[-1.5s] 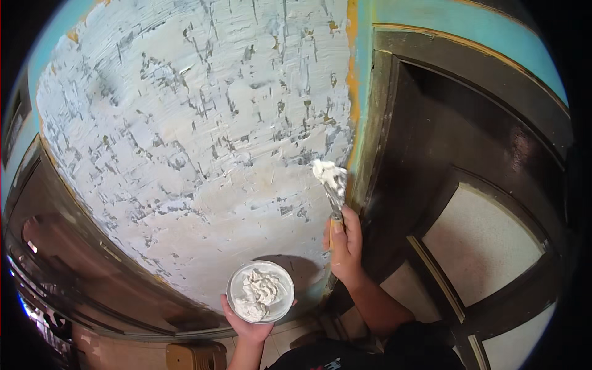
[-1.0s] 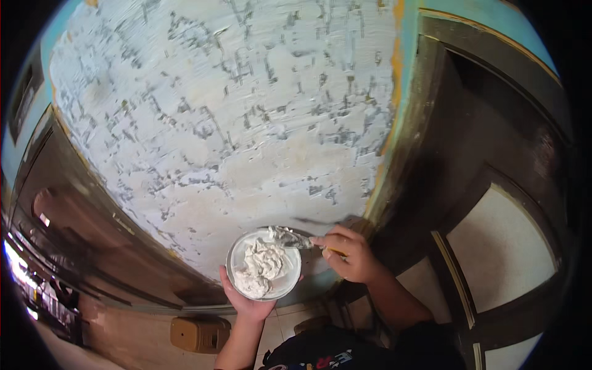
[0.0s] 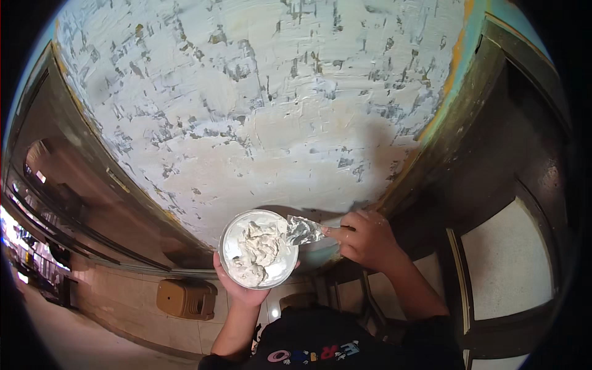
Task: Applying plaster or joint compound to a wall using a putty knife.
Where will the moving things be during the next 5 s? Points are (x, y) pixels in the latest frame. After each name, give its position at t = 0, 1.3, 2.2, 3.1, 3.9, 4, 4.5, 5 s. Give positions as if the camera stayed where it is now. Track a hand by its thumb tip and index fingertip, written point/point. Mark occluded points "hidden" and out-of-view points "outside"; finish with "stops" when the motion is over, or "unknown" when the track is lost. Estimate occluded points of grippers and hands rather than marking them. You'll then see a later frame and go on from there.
round plastic container of white plaster: (258, 249) (262, 259) (265, 256) (263, 267) (273, 266) (273, 266) (272, 268) (272, 271)
putty knife with yellow handle: (317, 231) (301, 256) (314, 251) (399, 153) (364, 163) (356, 164) (338, 179) (350, 176)
left hand: (215, 252)/(244, 226) (221, 259)/(248, 239) (223, 252)/(254, 232) (224, 261)/(253, 243) (234, 259)/(265, 243) (234, 259)/(265, 244) unknown
right hand: (345, 240)/(327, 231) (316, 261)/(304, 258) (328, 253)/(316, 255) (393, 180)/(405, 154) (355, 193)/(368, 170) (350, 195)/(362, 171) (335, 205)/(338, 186) (346, 205)/(354, 185)

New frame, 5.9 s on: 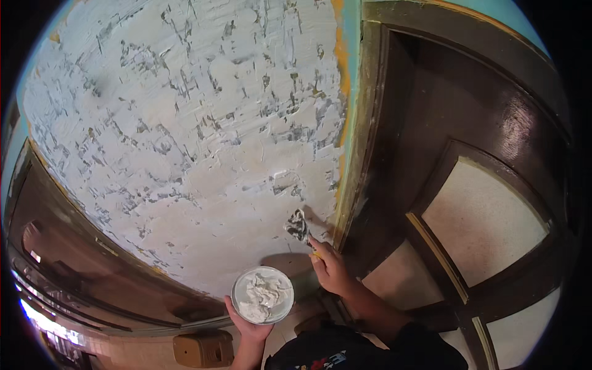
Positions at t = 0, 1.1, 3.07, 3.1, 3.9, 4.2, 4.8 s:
round plastic container of white plaster: (263, 295) (241, 301) (264, 308) (263, 308) (266, 310) stops
putty knife with yellow handle: (304, 237) (312, 244) (297, 209) (298, 211) (300, 200) (296, 212) (306, 212)
left hand: (226, 296)/(252, 277) (205, 309)/(224, 284) (228, 308)/(253, 290) (228, 308)/(253, 291) (230, 310)/(255, 293) stops
right hand: (315, 255)/(313, 236) (326, 260)/(315, 247) (301, 229)/(300, 207) (302, 229)/(301, 209) (300, 225)/(301, 205) (300, 233)/(298, 216) (307, 230)/(308, 212)

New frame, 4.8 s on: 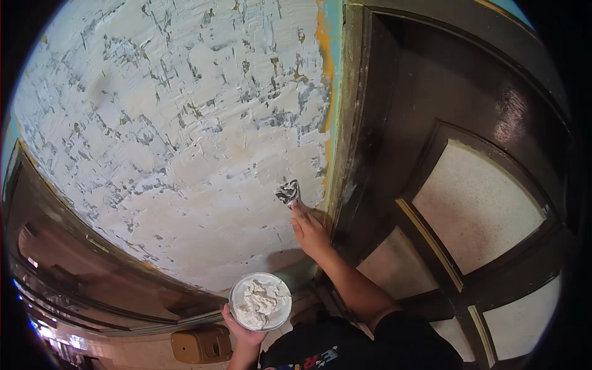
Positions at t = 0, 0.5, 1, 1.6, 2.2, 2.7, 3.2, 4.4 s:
round plastic container of white plaster: (260, 302) (248, 290) (250, 286) (264, 299) (269, 296) (274, 289) (262, 301) hidden
putty knife with yellow handle: (292, 203) (295, 258) (289, 279) (277, 273) (289, 275) (302, 222) (300, 203) (299, 206)
left hand: (225, 303)/(249, 285) (212, 297)/(233, 275) (213, 294)/(234, 270) (226, 304)/(251, 286) (233, 295)/(258, 281) (237, 286)/(263, 272) (229, 300)/(251, 286) unknown
right hand: (294, 221)/(295, 203) (313, 266)/(301, 252) (316, 280)/(300, 276) (297, 268)/(284, 268) (302, 278)/(291, 268) (308, 231)/(306, 228) (303, 209)/(299, 218) (301, 211)/(299, 219)

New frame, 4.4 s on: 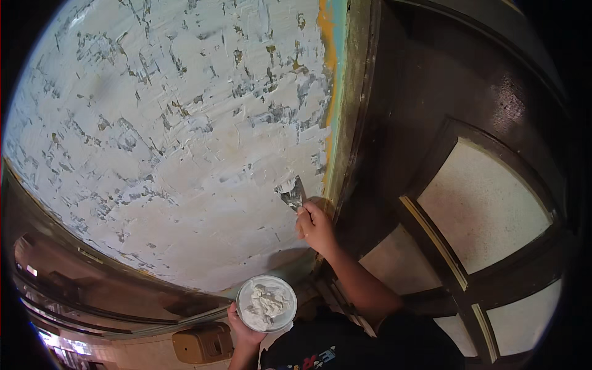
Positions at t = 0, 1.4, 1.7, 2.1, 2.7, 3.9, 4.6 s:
putty knife with yellow handle: (297, 204) (305, 218) (292, 198) (306, 227) (295, 268) (288, 202) (292, 193)
right hand: (299, 210)/(298, 218) (303, 217)/(304, 224) (293, 203)/(292, 213) (308, 231)/(307, 241) (297, 268)/(308, 271) (288, 222)/(284, 200) (293, 204)/(290, 191)

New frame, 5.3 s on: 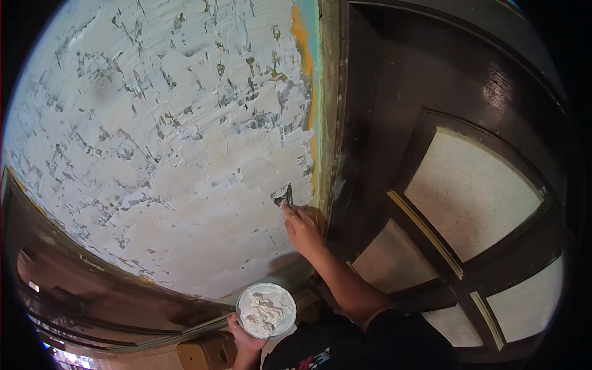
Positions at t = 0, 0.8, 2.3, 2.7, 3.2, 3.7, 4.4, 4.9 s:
round plastic container of white plaster: (265, 311) (263, 308) (266, 305) (266, 306) (265, 304) (259, 289) (253, 274) (243, 274)
putty knife with yellow handle: (287, 204) (288, 292) (289, 193) (303, 225) (286, 211) (304, 238) (286, 252) (287, 258)
left hand: (233, 312)/(252, 295) (231, 315)/(248, 293) (236, 310)/(254, 291) (237, 311)/(255, 292) (236, 311)/(252, 290) (227, 296)/(245, 276) (218, 282)/(238, 260) (212, 288)/(229, 262)
right hand: (288, 220)/(282, 202) (304, 294)/(288, 287) (292, 211)/(288, 191) (309, 244)/(306, 226) (292, 229)/(287, 209) (312, 254)/(305, 238) (302, 260)/(289, 248) (303, 266)/(294, 255)

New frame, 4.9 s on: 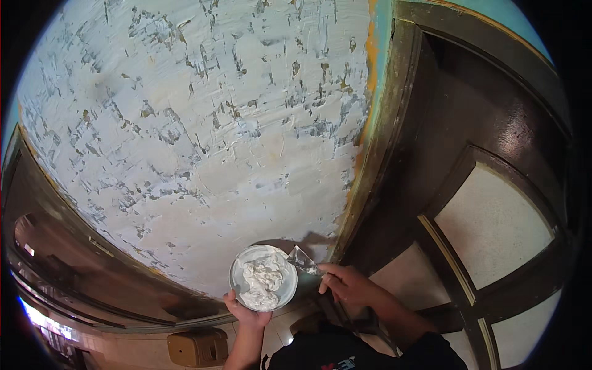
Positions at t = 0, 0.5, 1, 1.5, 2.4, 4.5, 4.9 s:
round plastic container of white plaster: (264, 278) (272, 287) (294, 301) (283, 292) (278, 308) (287, 310) (288, 312)
putty knife with yellow handle: (311, 268) (304, 264) (300, 280) (317, 229) (290, 207) (287, 199) (294, 227)
left hand: (229, 289)/(249, 264) (237, 297)/(261, 273) (260, 299)/(284, 287) (248, 294)/(273, 278) (249, 308)/(271, 294) (257, 311)/(279, 296) (258, 312)/(280, 297)
right hand: (326, 277)/(317, 266) (313, 271)/(314, 269) (310, 281)/(313, 285) (320, 238)/(309, 229) (288, 226)/(291, 206) (284, 220)/(286, 194) (294, 246)/(294, 224)

